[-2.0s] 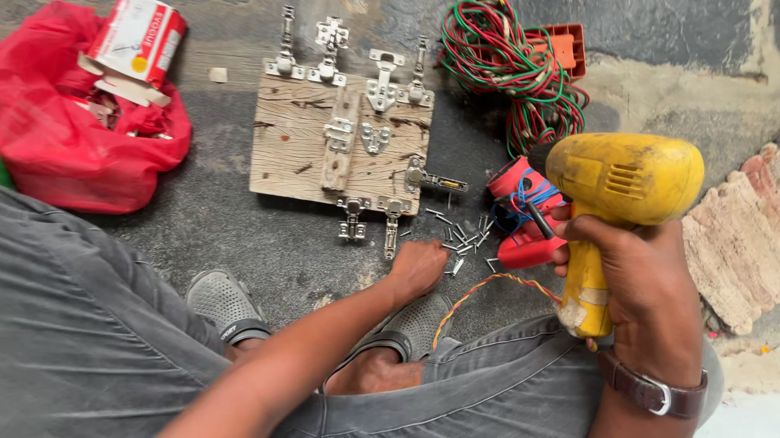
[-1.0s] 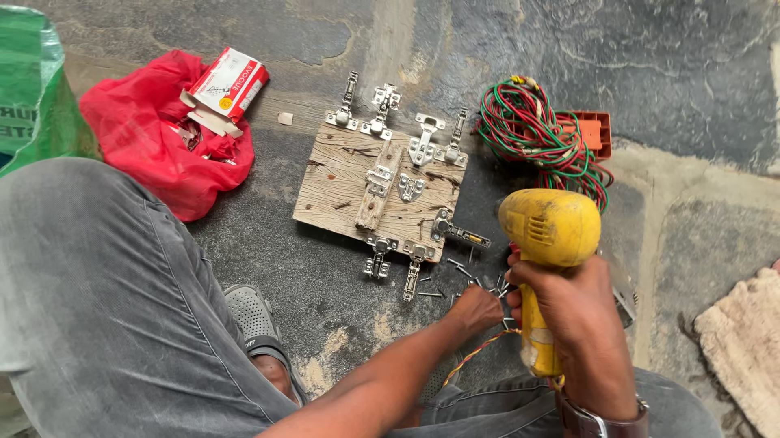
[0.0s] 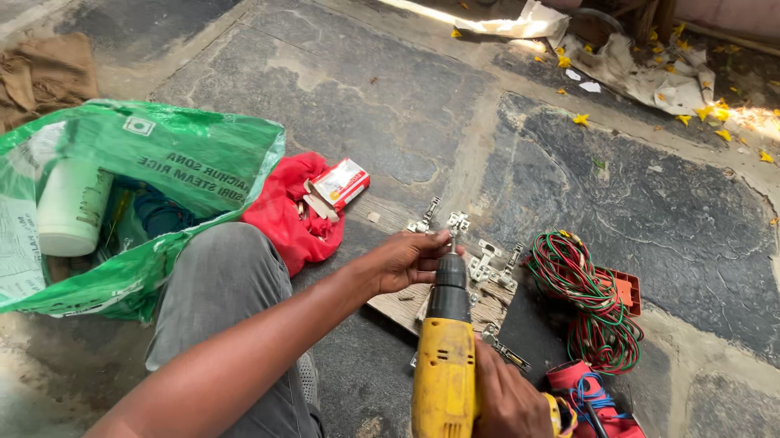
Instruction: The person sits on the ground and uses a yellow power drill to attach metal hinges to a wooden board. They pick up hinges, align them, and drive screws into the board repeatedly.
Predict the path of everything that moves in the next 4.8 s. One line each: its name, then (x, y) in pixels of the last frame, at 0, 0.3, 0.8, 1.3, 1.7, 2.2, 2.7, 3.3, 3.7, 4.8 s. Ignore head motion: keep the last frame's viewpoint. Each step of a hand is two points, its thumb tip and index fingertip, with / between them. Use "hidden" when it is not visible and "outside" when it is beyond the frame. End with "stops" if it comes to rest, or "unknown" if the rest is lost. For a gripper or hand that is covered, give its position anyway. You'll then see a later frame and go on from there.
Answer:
yellow power drill: (446, 365) (424, 367) (512, 355) (511, 342) (504, 330) (524, 331) (532, 316) (499, 310) (472, 285) (470, 257)
small silver screw: (452, 245) (419, 238) (443, 246) (444, 304) (449, 293) (451, 313) (445, 286) (443, 290) hidden hidden
left hand: (444, 230)/(450, 240) (417, 219)/(422, 238) (439, 231)/(448, 239) (437, 300)/(447, 298) (443, 294)/(452, 290) (447, 313)/(455, 308) (435, 286)/(447, 279) (441, 288)/(449, 283) (420, 272)/(428, 277) (491, 232)/(483, 236)
right hand: (460, 381)/(481, 330) (443, 378)/(455, 333) (491, 369)/(501, 326) (495, 369)/(493, 353) (486, 355)/(484, 341) (510, 360)/(505, 350) (518, 336)/(508, 325) (480, 330)/(479, 320) (460, 309)/(457, 294) (458, 287)/(461, 280)

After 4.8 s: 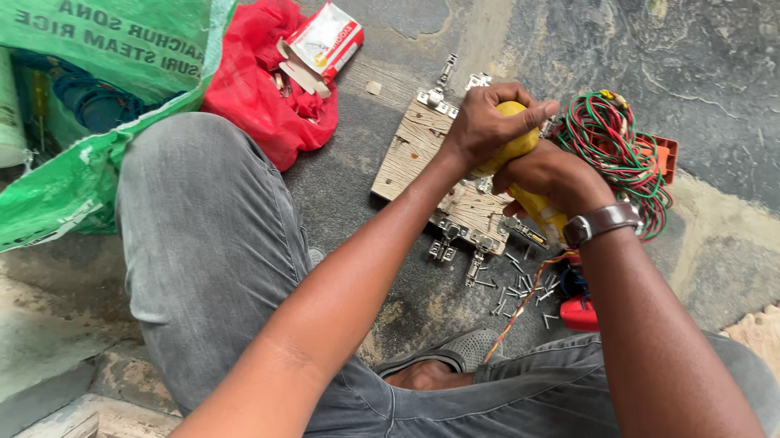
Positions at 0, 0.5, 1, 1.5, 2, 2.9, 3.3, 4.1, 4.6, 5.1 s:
yellow power drill: (513, 148) (506, 146) (496, 173) (490, 167) (492, 177) (488, 181) (489, 178) (532, 146) (586, 181) (573, 200)
red plastic bag of hardware: (268, 88) (268, 88) (268, 88) (273, 80) (259, 75) (269, 88) stops
small metal hinge mounting plate: hidden hidden hidden hidden hidden hidden hidden (419, 147) (438, 153) (445, 157)
left hand: (550, 113)/(533, 119) (540, 113)/(527, 124) (368, 95)/(372, 82) (250, 85)/(253, 88) (225, 52)/(233, 21) (250, 68)/(246, 60) (268, 62)/(253, 38) (415, 141)/(417, 131) (430, 159)/(431, 142) (437, 169)/(435, 148)
right hand: (494, 188)/(495, 178) (489, 188)/(488, 177) (484, 204)/(487, 195) (472, 194)/(482, 184) (470, 203)/(485, 192) (471, 208)/(483, 207) (468, 204)/(481, 198) (530, 166)/(520, 156) (562, 205)/(563, 201) (552, 222)/(553, 217)

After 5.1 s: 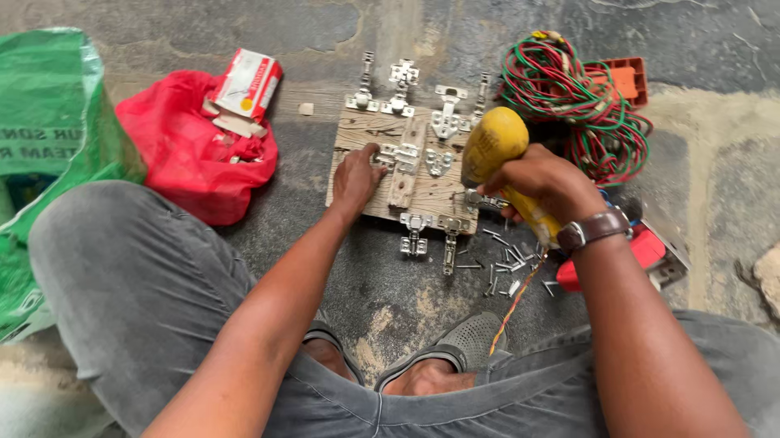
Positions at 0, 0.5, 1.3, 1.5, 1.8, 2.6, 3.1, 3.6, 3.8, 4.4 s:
yellow power drill: (500, 158) (500, 156) (502, 154) (506, 154) (513, 165) (467, 199) (498, 171) (484, 182) (498, 191) (470, 206)
left hand: (382, 170)/(375, 150) (459, 219)/(461, 219) (491, 289)/(493, 285) (493, 276)/(497, 273) (479, 275)/(478, 274) (403, 303)/(401, 296) (416, 312)/(413, 303) (417, 286)/(418, 283) (387, 248)/(390, 238) (368, 196)/(367, 195)
right hand: (482, 188)/(489, 182) (486, 191)/(489, 185) (487, 186)/(491, 184) (492, 190)/(496, 186) (499, 199)/(502, 197) (474, 220)/(481, 198) (500, 203)/(503, 196) (484, 204)/(495, 196) (489, 222)/(497, 216) (495, 235)/(499, 219)

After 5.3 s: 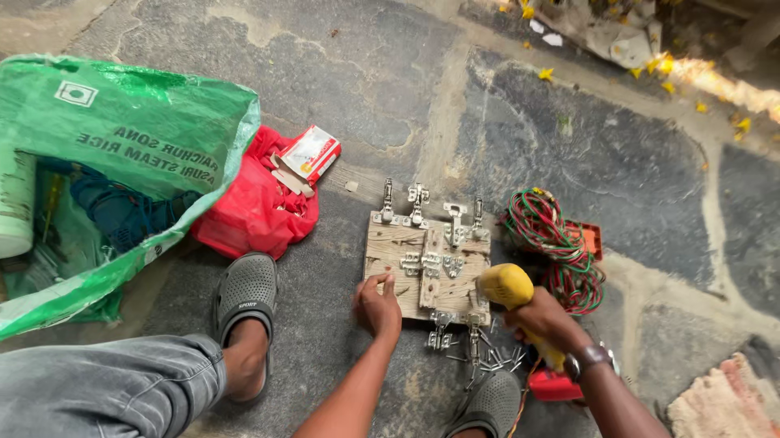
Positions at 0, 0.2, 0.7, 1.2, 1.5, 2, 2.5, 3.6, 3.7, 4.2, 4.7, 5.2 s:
yellow power drill: (512, 296) (537, 299) (502, 301) (489, 299) (480, 304) (453, 291) (446, 276) (446, 230) (448, 231) (451, 235) (451, 239) (446, 232)
small silver screw: hidden (424, 268) (426, 258) (426, 262) (421, 265) (409, 256) (411, 257) hidden hidden hidden hidden hidden
left hand: (392, 280)/(388, 280) (413, 263)/(418, 262) (419, 248)/(431, 251) (420, 261)/(425, 261) (414, 258)/(422, 262) (403, 254)/(413, 252) (408, 256)/(415, 254) (446, 192)/(451, 187) (465, 197)/(458, 203) (458, 199)/(457, 207) (457, 204)/(458, 211) (453, 198)/(455, 208)
right hand: (505, 319)/(509, 315) (516, 329)/(510, 320) (479, 330)/(474, 310) (466, 325)/(461, 313) (460, 330)/(455, 313) (434, 318)/(432, 307) (430, 302)/(428, 293) (430, 261)/(433, 250) (430, 261)/(435, 252) (436, 265)/(440, 256) (436, 269)/(438, 259) (431, 263)/(436, 257)

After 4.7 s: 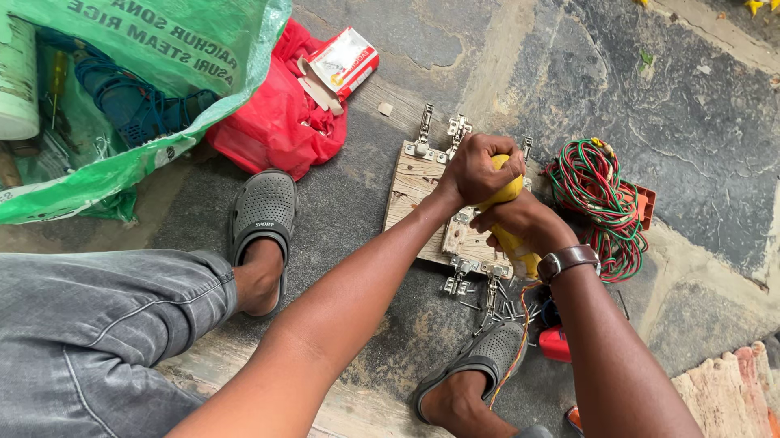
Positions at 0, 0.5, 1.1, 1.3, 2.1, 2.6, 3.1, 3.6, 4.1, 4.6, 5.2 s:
yellow power drill: (503, 197) (498, 188) (499, 200) (500, 199) (493, 201) (500, 197) (499, 195) (504, 197) (496, 203) (505, 202) (649, 251)
silver metal hinge: hidden hidden hidden hidden hidden hidden hidden (325, 121) (336, 100) (404, 124) (428, 169)
left hand: (523, 158)/(520, 166) (519, 150)/(517, 162) (525, 156)/(517, 168) (531, 163)/(518, 161) (443, 127)/(437, 132) (306, 134)/(313, 106) (311, 150)/(323, 120) (312, 105)/(315, 98) (321, 91)/(320, 85) (407, 111)/(412, 120) (418, 186)/(429, 148)
right hand: (477, 227)/(481, 216) (472, 219)/(478, 213) (470, 221)/(477, 210) (469, 216)/(471, 213) (477, 216)/(479, 218) (480, 218)/(484, 213) (480, 216)/(484, 210) (485, 220)/(485, 217) (477, 219)/(480, 214) (483, 218)/(481, 212) (614, 271)/(596, 262)

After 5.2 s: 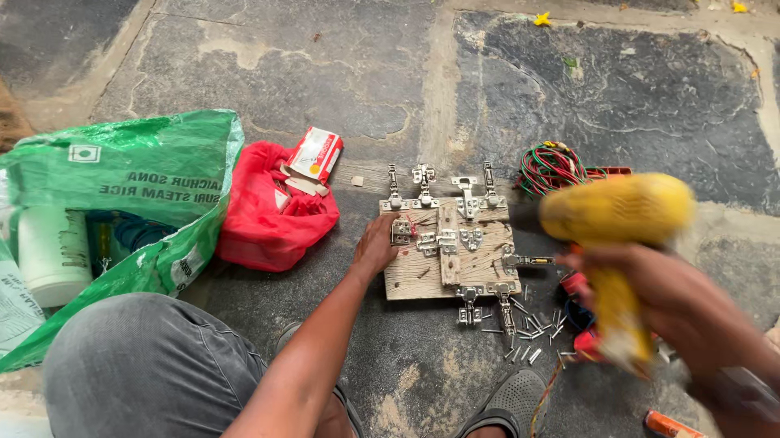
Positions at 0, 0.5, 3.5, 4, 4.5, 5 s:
yellow power drill: (615, 231) (651, 289) hidden hidden hidden (564, 347)
silver metal hinge: (403, 231) (351, 197) hidden hidden hidden hidden
left hand: (401, 249)/(397, 213) (352, 216)/(342, 196) (266, 251)/(265, 240) (262, 251)/(263, 239) (279, 238)/(267, 232) (273, 205)/(269, 203)
right hand: (590, 264)/(576, 260) (616, 328)/(603, 297) unknown

